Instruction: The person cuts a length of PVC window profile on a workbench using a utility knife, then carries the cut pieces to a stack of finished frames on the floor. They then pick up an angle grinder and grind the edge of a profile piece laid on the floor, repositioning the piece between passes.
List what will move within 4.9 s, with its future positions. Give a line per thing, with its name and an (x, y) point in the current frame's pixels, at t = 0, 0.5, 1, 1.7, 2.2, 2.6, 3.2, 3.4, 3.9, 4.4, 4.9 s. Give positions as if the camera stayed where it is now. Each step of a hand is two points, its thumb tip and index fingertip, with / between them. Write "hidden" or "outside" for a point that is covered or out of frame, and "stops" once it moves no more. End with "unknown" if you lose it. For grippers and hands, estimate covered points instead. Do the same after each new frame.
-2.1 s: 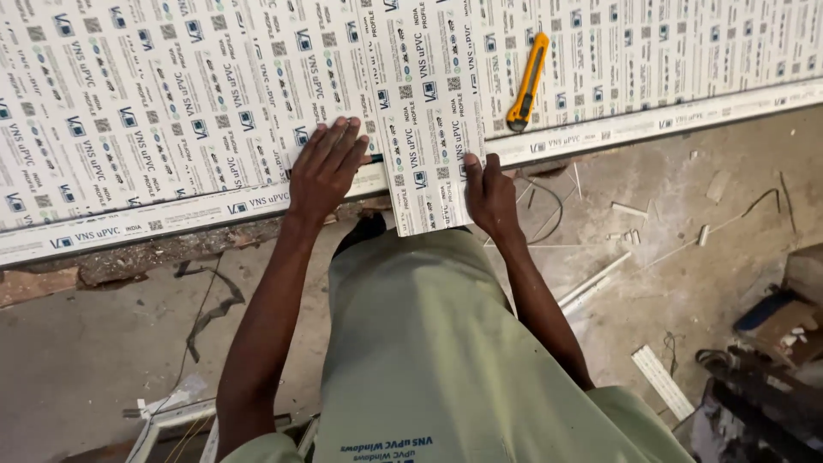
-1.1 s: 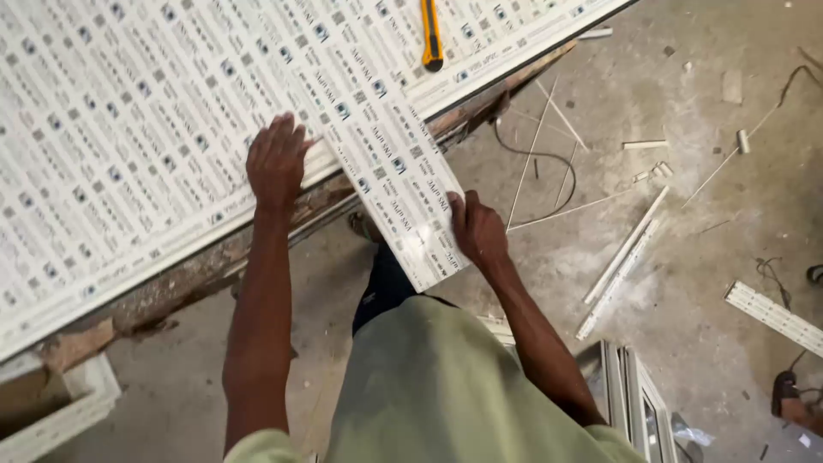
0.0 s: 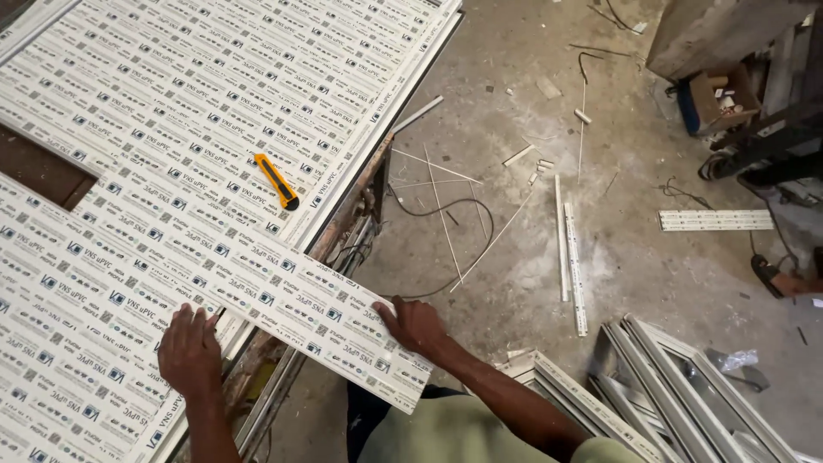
white PVC panel strip with printed film: (257, 286) (281, 297) (285, 291) (306, 309) (309, 310) (313, 318) (310, 315) (311, 310) (315, 311) (310, 307) (330, 320)
left hand: (211, 312)/(203, 310) (211, 317)/(202, 317) (212, 314)/(204, 314) (209, 322)/(198, 318) (210, 308)/(202, 306) (215, 313)/(202, 308) (213, 315)/(201, 309) (215, 314)/(203, 308) (208, 310)/(197, 306) (209, 313)/(196, 309) (212, 308)/(193, 295)
right hand: (382, 307)/(401, 310) (401, 323)/(421, 325) (408, 329)/(426, 331) (426, 338)/(442, 341) (424, 323)/(435, 327) (429, 327)/(446, 335) (425, 326)/(443, 337) (422, 320)/(439, 335) (425, 325)/(443, 339) (423, 324)/(437, 337) (447, 339)/(461, 347)

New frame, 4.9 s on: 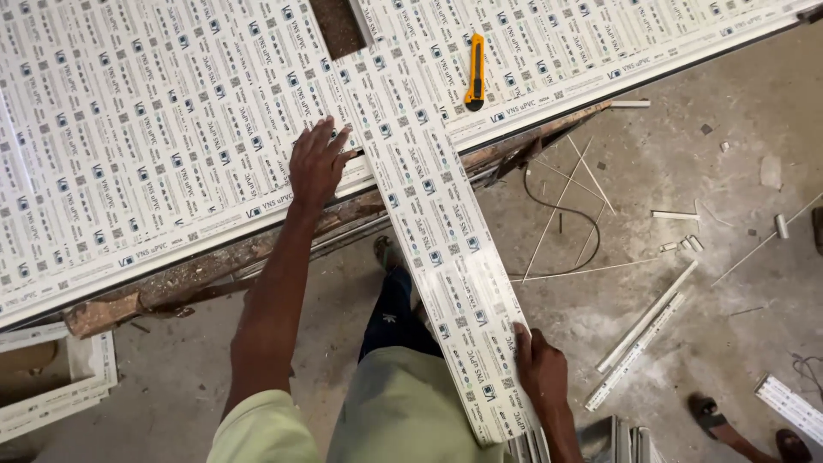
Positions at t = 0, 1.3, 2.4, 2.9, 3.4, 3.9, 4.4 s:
white PVC panel strip with printed film: (431, 231) (492, 397) (685, 390) (731, 319) (777, 260) (694, 247) (691, 243)
left hand: (352, 148)/(346, 125) (340, 156)/(335, 140) unknown
right hand: (521, 328)/(523, 343) outside outside (712, 373)/(672, 369) (760, 316)/(723, 322) (698, 301)/(675, 310) (732, 285)/(709, 285)

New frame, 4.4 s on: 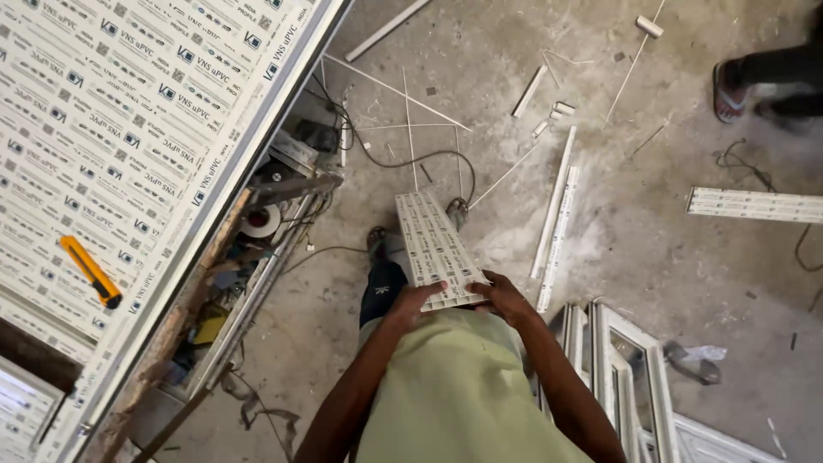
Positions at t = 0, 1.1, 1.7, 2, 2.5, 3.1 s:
white PVC panel strip with printed film: (435, 247) (437, 325) (443, 343) (416, 349) (373, 359) (330, 370)
left hand: (444, 287)/(445, 285) (447, 327)/(448, 321) (462, 357)/(454, 352) unknown
right hand: (470, 287)/(471, 277) (545, 274)/(543, 268) (590, 273)/(595, 272) (553, 276)/(559, 267) (543, 293)/(543, 289) (459, 271)/(466, 265)

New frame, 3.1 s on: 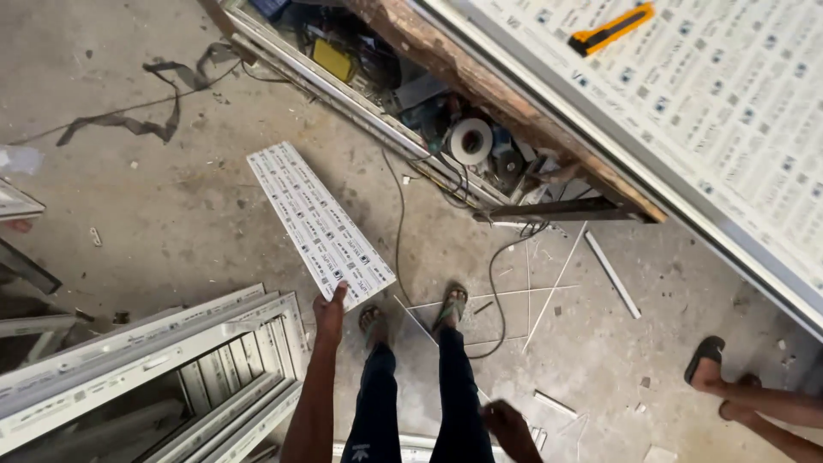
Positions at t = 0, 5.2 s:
right hand: (478, 402)/(481, 407) (554, 178)/(552, 173)

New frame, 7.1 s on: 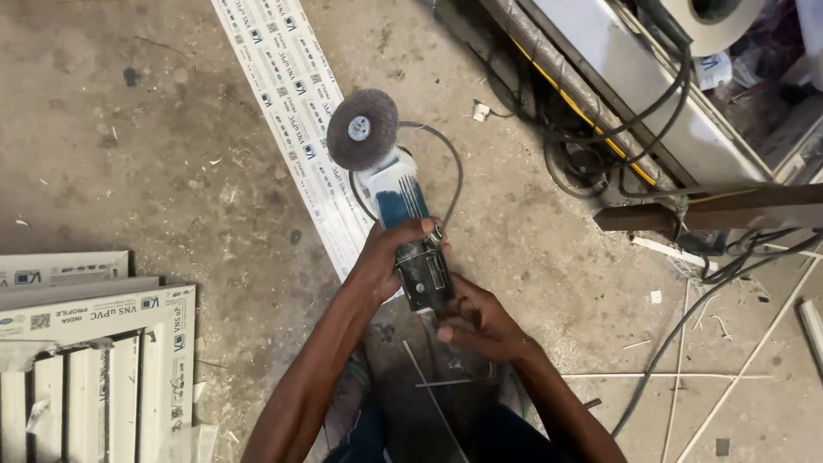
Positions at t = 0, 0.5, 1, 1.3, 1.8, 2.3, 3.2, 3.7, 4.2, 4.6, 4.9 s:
white PVC panel strip with printed film: (298, 116) (298, 116) (298, 116) (298, 116) (298, 116) (333, 183) hidden hidden (670, 331) outside outside
blue angle grinder: (392, 199) (380, 208) (408, 241) (468, 276) (516, 315) (657, 412) outside outside outside outside outside
left hand: (429, 225)/(438, 225) (409, 240)/(418, 237) (434, 275)/(425, 253) (475, 318)/(466, 281) (512, 355)/(488, 320) (371, 256)/(333, 251) unknown
right hand: (441, 327)/(432, 271) (420, 325)/(413, 287) (474, 328)/(450, 299) (493, 291)/(459, 282) (507, 333)/(489, 303) (645, 426)/(625, 391) outside outside outside outside outside

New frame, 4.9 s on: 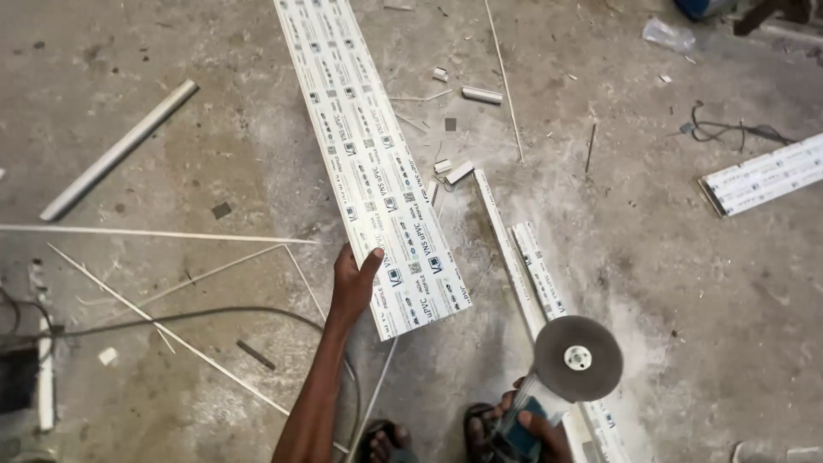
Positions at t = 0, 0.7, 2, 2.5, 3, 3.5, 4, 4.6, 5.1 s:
white PVC panel strip with printed film: (370, 161) (399, 199) (398, 229) (402, 231) (403, 231) (404, 208) (401, 198) (245, 251) (229, 285)
blue angle grinder: (550, 392) (550, 369) (561, 365) (547, 362) (550, 362) (555, 364) (554, 366) (557, 370) (551, 371)
left hand: (380, 244)/(374, 232) (397, 259)/(386, 258) (422, 299)/(379, 288) (408, 286)/(399, 286) (400, 280)/(398, 285) (377, 260)/(381, 261) (361, 237)/(331, 209) (288, 295)/(305, 293) (313, 314)/(327, 314)
right hand: (535, 402)/(522, 371) (541, 369)/(525, 352) (557, 366)/(542, 351) (540, 365)/(527, 351) (542, 362)/(530, 351) (548, 364)/(534, 353) (547, 368)/(534, 355) (548, 364)/(537, 357) (544, 369)/(531, 367)

